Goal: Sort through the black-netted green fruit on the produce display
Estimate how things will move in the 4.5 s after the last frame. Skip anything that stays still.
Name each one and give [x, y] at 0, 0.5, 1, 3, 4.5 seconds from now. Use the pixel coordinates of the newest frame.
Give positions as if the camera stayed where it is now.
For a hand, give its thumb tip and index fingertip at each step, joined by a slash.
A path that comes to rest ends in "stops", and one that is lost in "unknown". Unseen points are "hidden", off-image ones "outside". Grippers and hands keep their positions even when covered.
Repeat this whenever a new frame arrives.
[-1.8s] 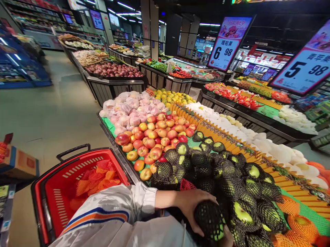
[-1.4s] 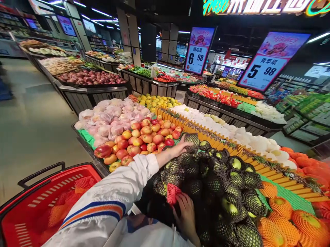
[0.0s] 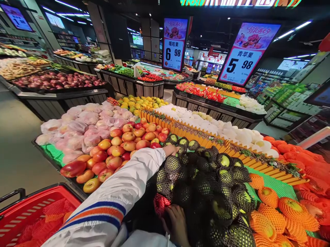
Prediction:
green apple: hidden [176, 150] [173, 143] [162, 218] [167, 229]
left hand: [183, 154]/[181, 151] [175, 156]/[178, 147] [170, 136]/[170, 141] [60, 173]/[62, 173] [143, 245]/[168, 220]
right hand: [167, 218]/[164, 209] [166, 218]/[164, 210] [169, 217]/[169, 214] [181, 226]/[181, 213] outside/[178, 238]

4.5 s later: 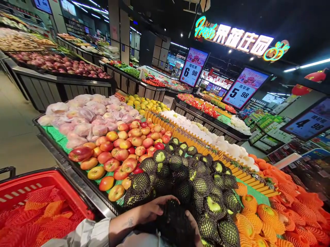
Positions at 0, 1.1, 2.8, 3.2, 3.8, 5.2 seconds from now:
green apple: [173, 214] [169, 210] [179, 209] [187, 216] [167, 197] hidden
left hand: [162, 218]/[178, 204] [168, 195]/[166, 201] [175, 196]/[171, 217] [176, 216]/[174, 207] [165, 214]/[168, 184] [185, 150]/[183, 147]
right hand: [196, 237]/[182, 221] [178, 204]/[176, 201] [179, 217]/[181, 200] [192, 216]/[183, 206] [183, 211]/[174, 200] [167, 209]/[164, 210]

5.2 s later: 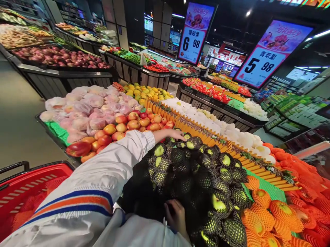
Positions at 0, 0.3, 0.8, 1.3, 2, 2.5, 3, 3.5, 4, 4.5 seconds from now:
green apple in black net: hidden [180, 156] [183, 131] [179, 138] hidden hidden hidden hidden hidden hidden
green apple in black net: hidden hidden hidden hidden hidden hidden [172, 150] [173, 140] [192, 150] [212, 167]
left hand: [186, 143]/[185, 139] [173, 165]/[183, 154] [181, 139]/[180, 125] [171, 149]/[178, 139] [183, 144]/[183, 132] [195, 159]/[195, 148] [170, 161]/[173, 148] [176, 142]/[174, 135] [195, 156]/[191, 142] [203, 170]/[217, 167]

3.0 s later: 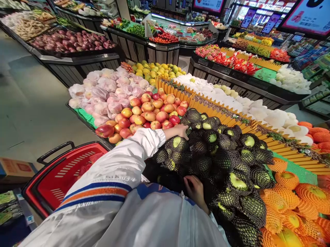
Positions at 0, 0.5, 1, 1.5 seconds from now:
green apple in black net: [188, 132] [189, 121] [211, 131] [232, 149]
left hand: [186, 142]/[189, 129] [192, 123]/[190, 116] [215, 137]/[209, 123] [222, 151]/[238, 148]

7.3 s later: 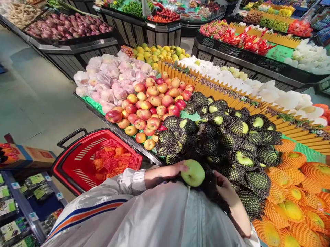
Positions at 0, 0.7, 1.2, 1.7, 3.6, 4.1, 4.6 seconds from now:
green apple: [193, 173] [198, 163] [199, 164] [201, 163] hidden hidden hidden
bunch of black foam nets: [211, 185] [195, 184] [205, 181] [201, 176] [280, 206] [258, 207] [242, 208]
green apple in black net: hidden hidden hidden hidden [168, 137] [167, 135] [157, 124]
left hand: [188, 171]/[202, 168] [191, 156]/[206, 156] [196, 159]/[198, 161] [191, 145]/[195, 141] [165, 140]/[162, 133] [170, 141]/[166, 129] [156, 125]/[155, 120]
right hand: [209, 184]/[206, 173] [198, 168]/[204, 168] [209, 167]/[202, 152] [210, 163]/[203, 159] [289, 197]/[285, 203] [261, 198]/[268, 220] [237, 194]/[242, 190]

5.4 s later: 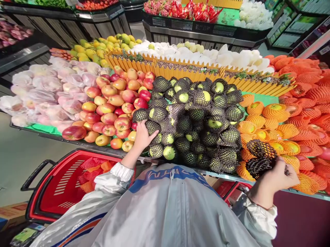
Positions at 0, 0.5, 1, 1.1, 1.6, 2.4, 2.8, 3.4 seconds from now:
bunch of black foam nets: [242, 161] [255, 160] [257, 157] [257, 157] [259, 155] [220, 122] [262, 124] [252, 133]
green apple in black net: [230, 136] [230, 136] [233, 135] [241, 135] [265, 137] hidden hidden hidden
green apple in black net: hidden hidden [213, 139] [215, 138] [212, 137] [196, 139] [221, 131] [210, 137]
left hand: [157, 131]/[147, 119] [164, 132]/[153, 121] [216, 143]/[210, 131] [216, 143]/[209, 132] [213, 140]/[209, 131] [193, 134]/[193, 132] [226, 138]/[221, 121] [215, 143]/[210, 124]

